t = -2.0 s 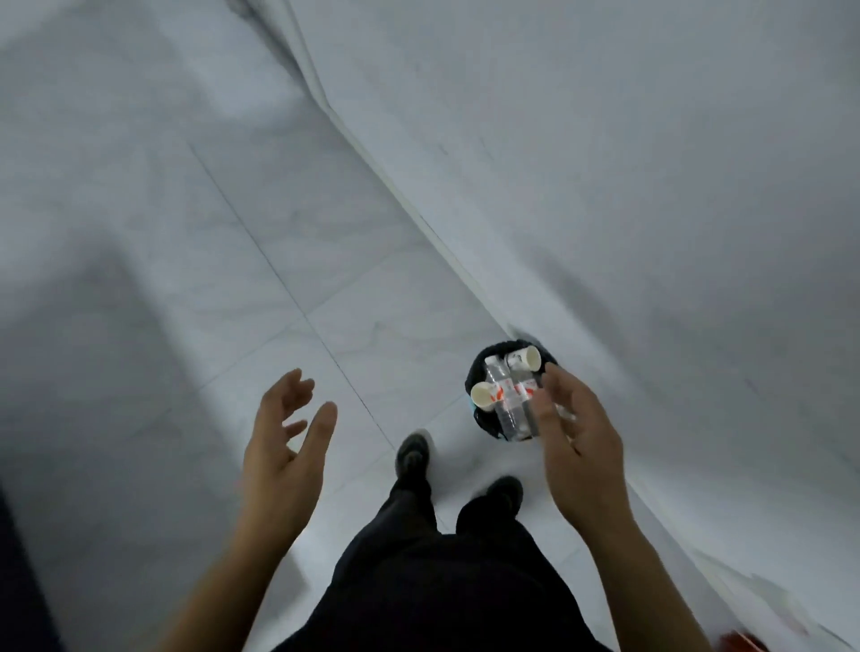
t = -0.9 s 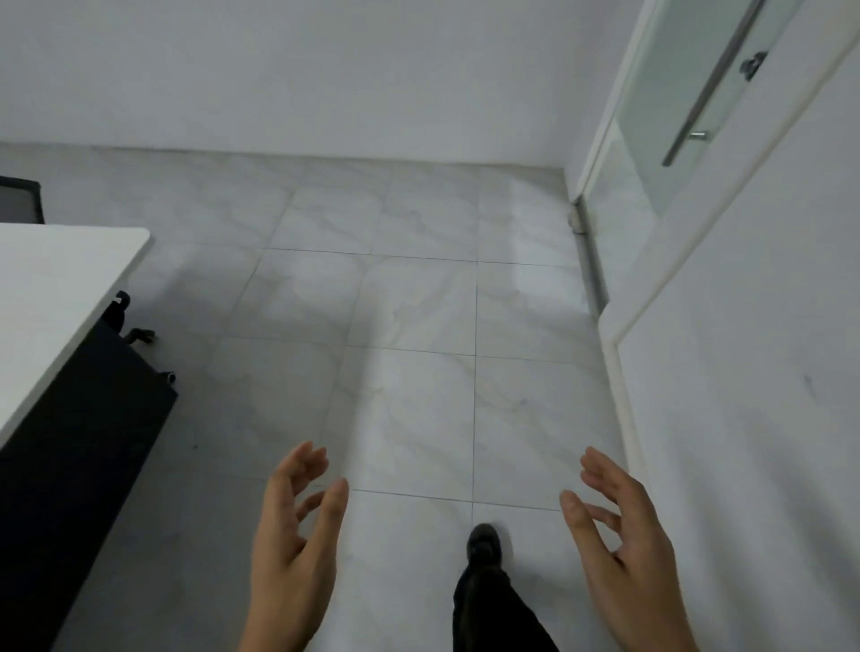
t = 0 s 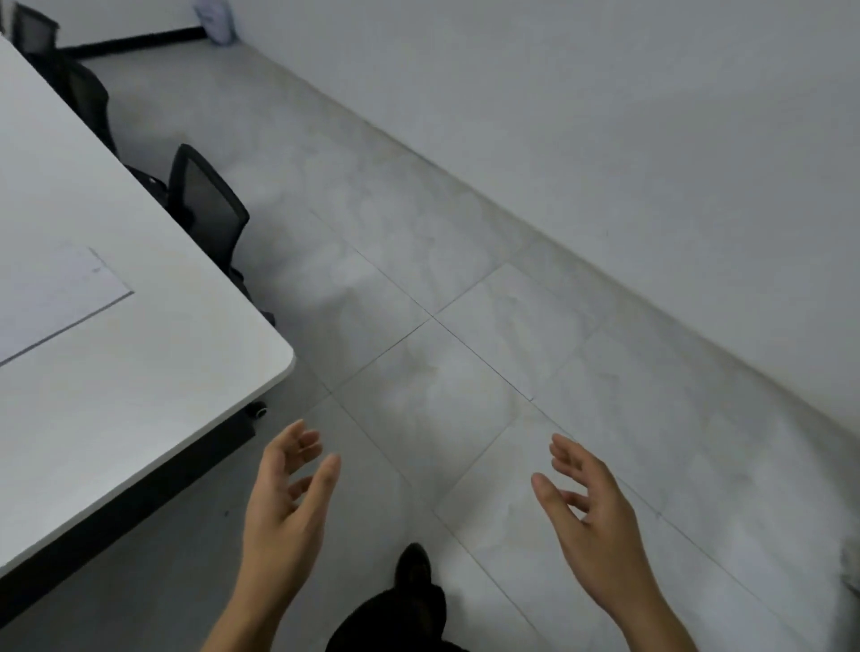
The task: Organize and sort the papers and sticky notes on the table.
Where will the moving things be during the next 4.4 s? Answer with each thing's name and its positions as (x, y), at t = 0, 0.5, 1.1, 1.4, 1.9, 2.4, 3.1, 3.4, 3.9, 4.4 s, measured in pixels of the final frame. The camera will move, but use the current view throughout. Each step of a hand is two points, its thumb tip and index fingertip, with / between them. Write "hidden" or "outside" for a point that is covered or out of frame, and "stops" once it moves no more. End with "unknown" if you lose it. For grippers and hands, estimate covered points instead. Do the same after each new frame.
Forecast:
left hand: (336, 458)/(311, 421) (353, 191)/(339, 171) (243, 73)/(224, 59) (184, 10)/(166, 2) outside outside outside outside outside outside
right hand: (538, 479)/(553, 438) (473, 202)/(482, 190) (321, 68)/(320, 57) (270, 14)/(272, 9) outside outside outside outside outside outside

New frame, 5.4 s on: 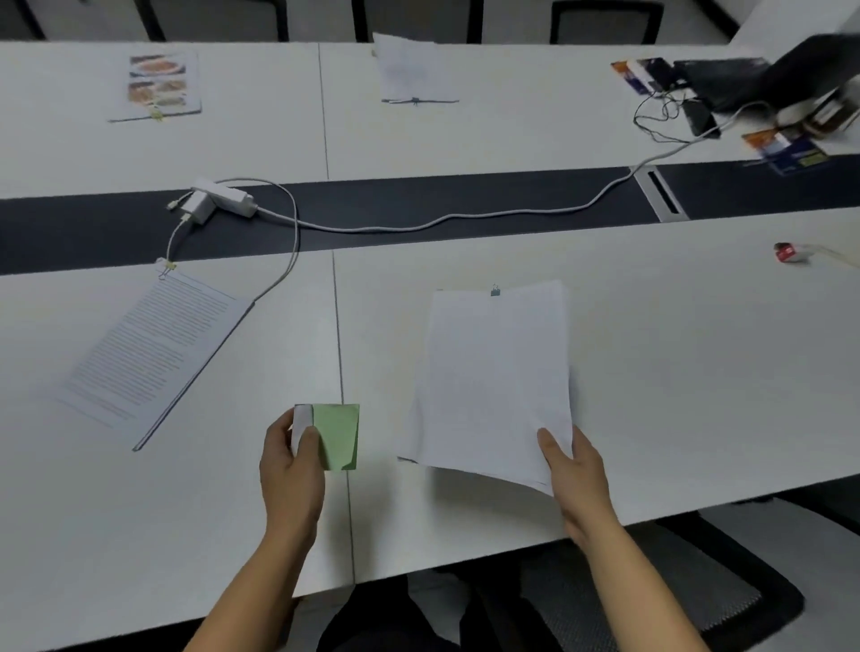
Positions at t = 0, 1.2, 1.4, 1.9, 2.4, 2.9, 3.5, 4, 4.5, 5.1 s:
green sticky note pad: (327, 437) hidden hidden hidden hidden hidden hidden outside outside outside
blank paper stack with teal binder clip: (492, 383) hidden hidden hidden hidden hidden outside outside outside outside

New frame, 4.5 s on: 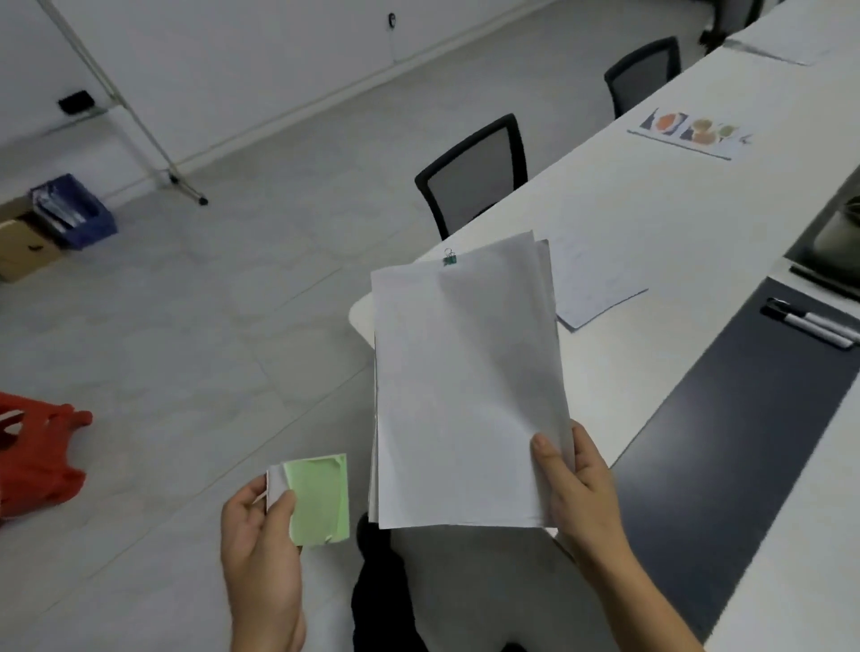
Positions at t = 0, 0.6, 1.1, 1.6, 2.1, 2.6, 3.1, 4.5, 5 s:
green sticky note pad: (309, 500) (408, 317) (441, 361) (439, 373) (447, 375) (456, 374) stops
blank paper stack with teal binder clip: (468, 387) (540, 398) (541, 438) (541, 435) (550, 430) (546, 416) stops
left hand: (285, 490)/(272, 472) (402, 300)/(408, 288) (438, 345)/(437, 342) (431, 395)/(448, 374) (430, 398)/(457, 371) (454, 358)/(468, 335) (472, 358)/(493, 330) unknown
right hand: (538, 436)/(532, 424) (547, 429)/(569, 438) (548, 491)/(570, 495) (505, 466)/(543, 452) (519, 468)/(545, 446) (553, 443)/(582, 438) (567, 639)/outside unknown

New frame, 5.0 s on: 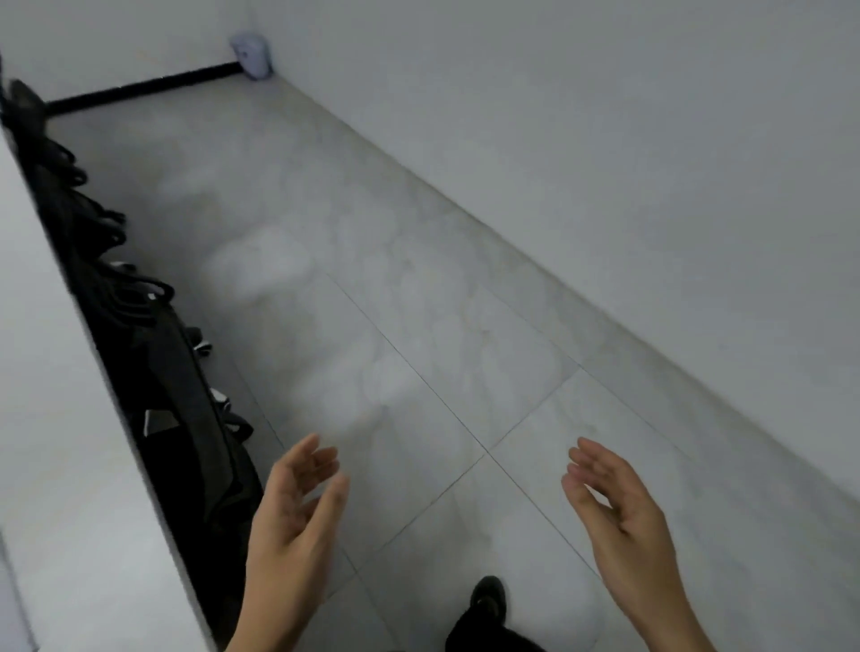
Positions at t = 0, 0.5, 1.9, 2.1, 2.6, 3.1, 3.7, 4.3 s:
handwritten word list with paper clip: (11, 605) (11, 605) (11, 605) (11, 605) (11, 605) (11, 605) (11, 605) outside
left hand: (347, 479)/(324, 437) (275, 307)/(249, 287) outside outside outside outside outside outside
right hand: (565, 481)/(574, 447) (395, 236)/(391, 215) outside outside outside outside outside outside

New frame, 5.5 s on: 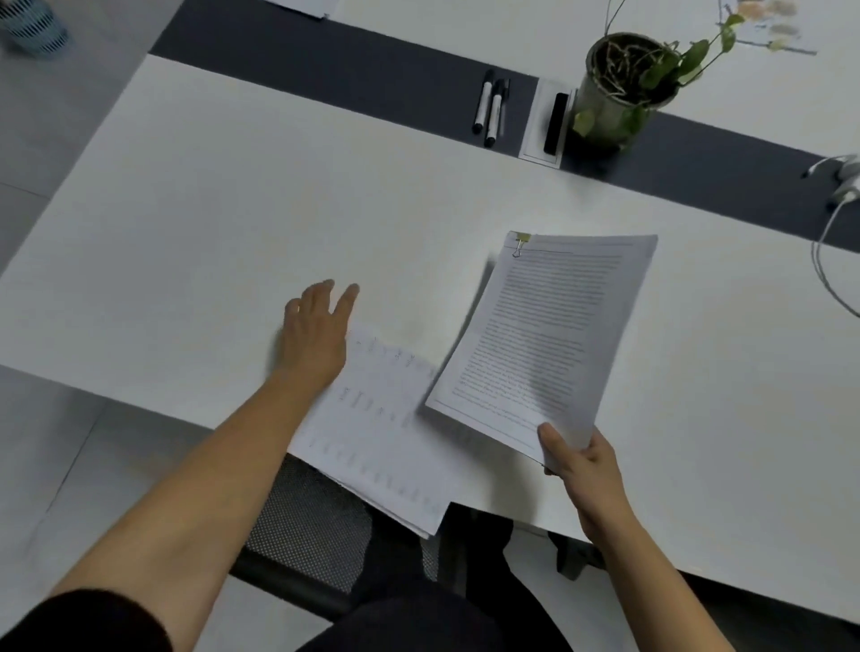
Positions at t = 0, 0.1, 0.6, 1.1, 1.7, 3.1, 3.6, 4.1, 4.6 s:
printed document with yellow binder clip: (544, 339) (536, 354) (497, 377) (545, 355) (131, 525) outside outside outside outside
handwritten word list with paper clip: (376, 423) (370, 441) (359, 440) (254, 405) outside outside outside outside outside
left hand: (333, 339)/(346, 288) (357, 354)/(325, 300) (383, 484)/(304, 495) (217, 513)/(169, 455) outside outside outside outside outside
right hand: (545, 428)/(544, 417) (538, 437)/(538, 422) (505, 457)/(511, 437) (596, 456)/(581, 450) outside/(231, 611) outside outside outside outside

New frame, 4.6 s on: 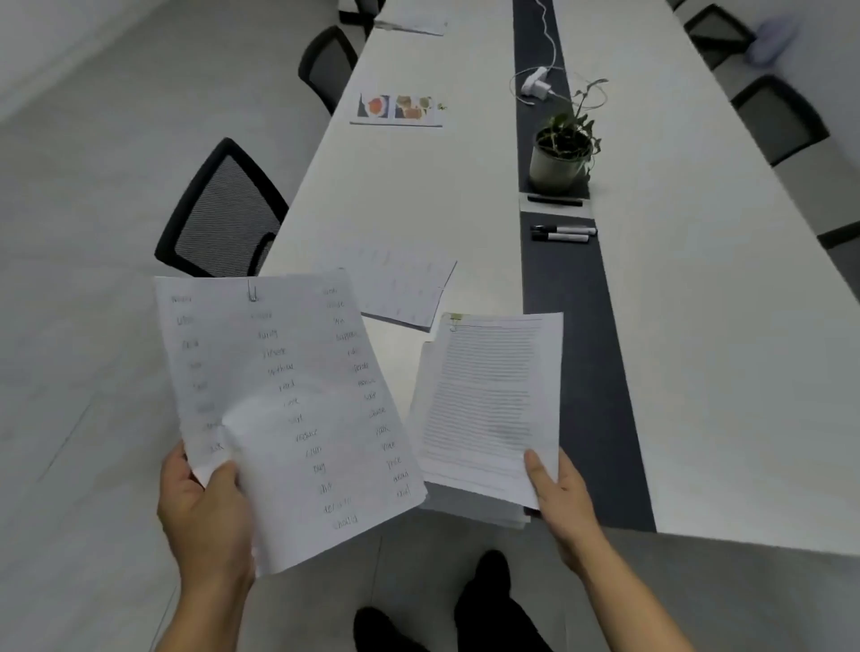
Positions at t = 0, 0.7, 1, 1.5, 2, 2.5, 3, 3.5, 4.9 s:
printed document with yellow binder clip: (489, 403) (521, 395) hidden hidden hidden hidden hidden hidden hidden
handwritten word list with paper clip: (289, 410) (435, 421) (468, 434) (467, 428) (472, 428) (472, 428) hidden hidden hidden
left hand: (232, 466)/(216, 427) (370, 432)/(365, 407) (421, 447)/(418, 428) (430, 444)/(414, 409) (390, 442)/(354, 414) outside outside outside outside
right hand: (531, 450)/(526, 439) (519, 450)/(502, 450) (532, 471)/(533, 447) (522, 467)/(533, 435) (549, 444)/(539, 417) (251, 500)/(244, 461) outside outside outside

